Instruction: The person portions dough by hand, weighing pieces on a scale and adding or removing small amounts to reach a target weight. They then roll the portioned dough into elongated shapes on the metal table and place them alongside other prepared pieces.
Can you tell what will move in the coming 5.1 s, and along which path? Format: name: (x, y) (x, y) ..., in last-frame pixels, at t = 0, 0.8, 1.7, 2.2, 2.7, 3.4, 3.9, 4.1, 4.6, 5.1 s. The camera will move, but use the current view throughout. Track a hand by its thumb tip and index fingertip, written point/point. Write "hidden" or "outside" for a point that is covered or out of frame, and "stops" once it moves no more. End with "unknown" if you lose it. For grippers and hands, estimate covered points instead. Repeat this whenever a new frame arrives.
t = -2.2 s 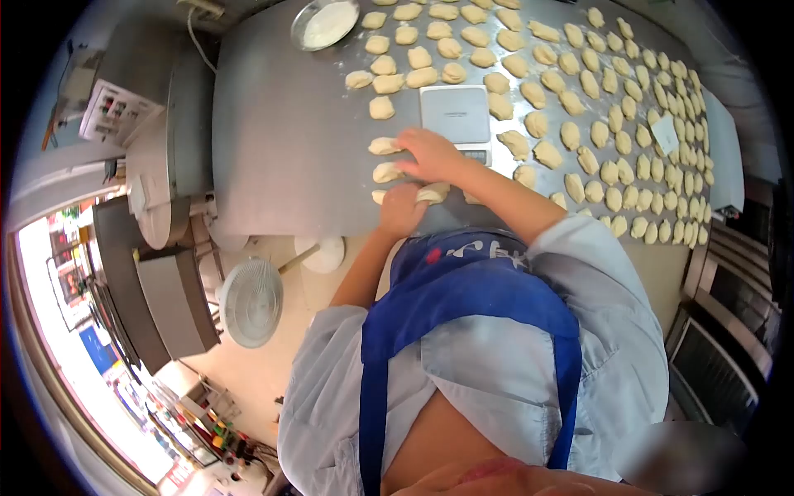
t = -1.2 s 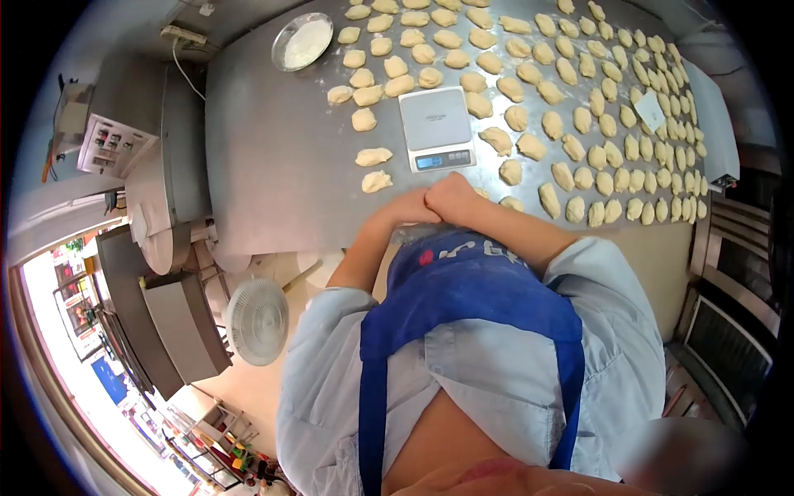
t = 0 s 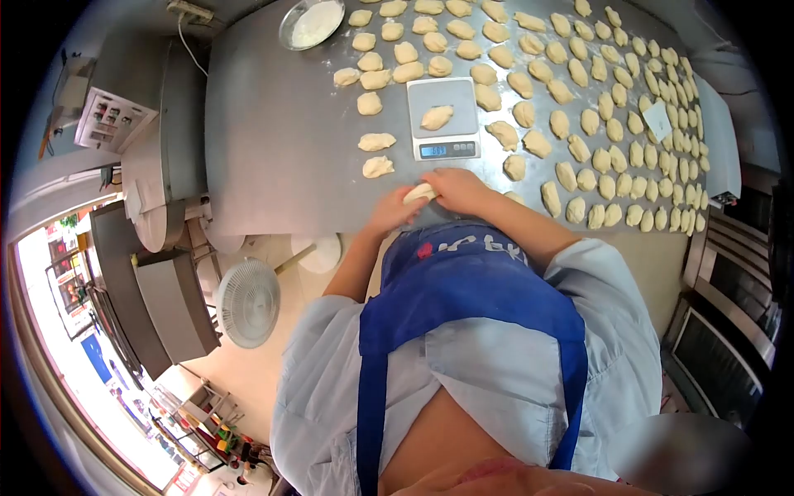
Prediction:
plump tapered dough piece: (437, 118) (437, 118) (398, 169) (380, 194) (372, 200) stops
elongated dough piece: hidden (408, 181) (459, 91) (459, 91) (459, 91) (455, 92) (451, 163) (448, 198) (444, 154) (439, 112)
left hand: (425, 195)/(422, 193) (438, 209)/(427, 185) (438, 179)/(431, 158) (394, 191)/(370, 174) (429, 215)/(424, 194) (424, 208)/(412, 184) (452, 190)/(426, 147) (469, 210)/(455, 157) (466, 155)/(461, 132) (435, 208)/(426, 187)
right hand: (434, 200)/(428, 187) (410, 190)/(407, 168) (437, 170)/(440, 169) (450, 176)/(462, 169) (439, 207)/(443, 199) (468, 100)/(471, 89) (431, 181)/(440, 174) (451, 199)/(454, 196) (452, 195)/(458, 186) (478, 168)/(477, 174)

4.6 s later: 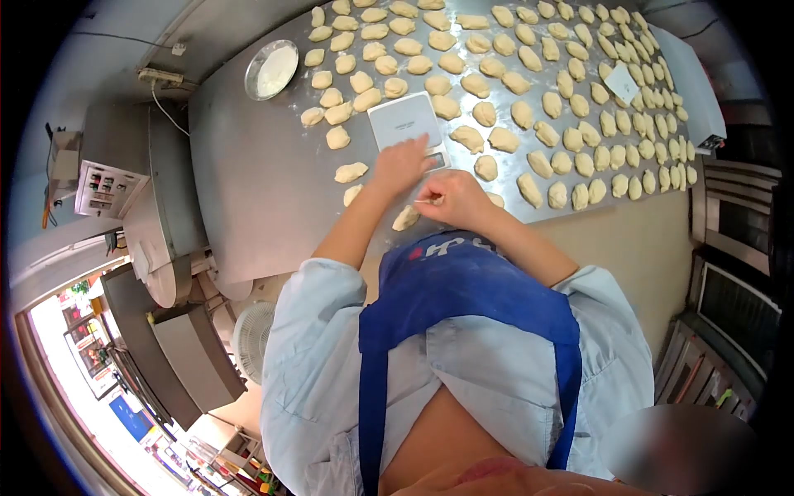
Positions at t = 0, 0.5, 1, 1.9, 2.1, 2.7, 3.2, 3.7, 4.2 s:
elongated dough piece: (411, 171) (400, 132) (400, 132) (400, 132) (400, 132) (400, 132) (400, 160) (400, 191) (407, 229)
rough dough strip: (407, 217) (412, 212) (417, 217) (449, 197) (452, 203) (414, 219) stops
rounded dough lump: (485, 167) (485, 167) (485, 167) (489, 168) (478, 171) (448, 187) stops
left hand: (433, 167)/(424, 146) (417, 224)/(405, 206) (425, 219)/(413, 207) (444, 202)/(436, 171) (451, 214)/(447, 194) (411, 232)/(400, 212) (404, 230)/(391, 212) (412, 194)/(390, 174) (420, 217)/(406, 187)
right hand: (421, 209)/(425, 199) (446, 177)/(447, 183) (420, 185)/(419, 178) (493, 179)/(497, 169) (483, 181)/(486, 169) (440, 167)/(439, 158) (401, 150)/(396, 149) (405, 193)/(404, 189) (404, 238)/(403, 231)

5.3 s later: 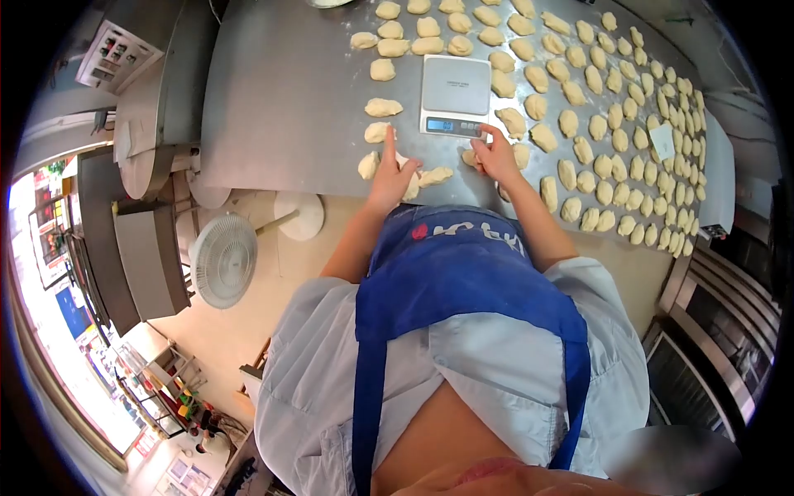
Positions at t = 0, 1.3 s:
left hand: (413, 153)/(395, 131) (429, 121)/(411, 100)
right hand: (476, 135)/(474, 150) (478, 125)/(488, 121)

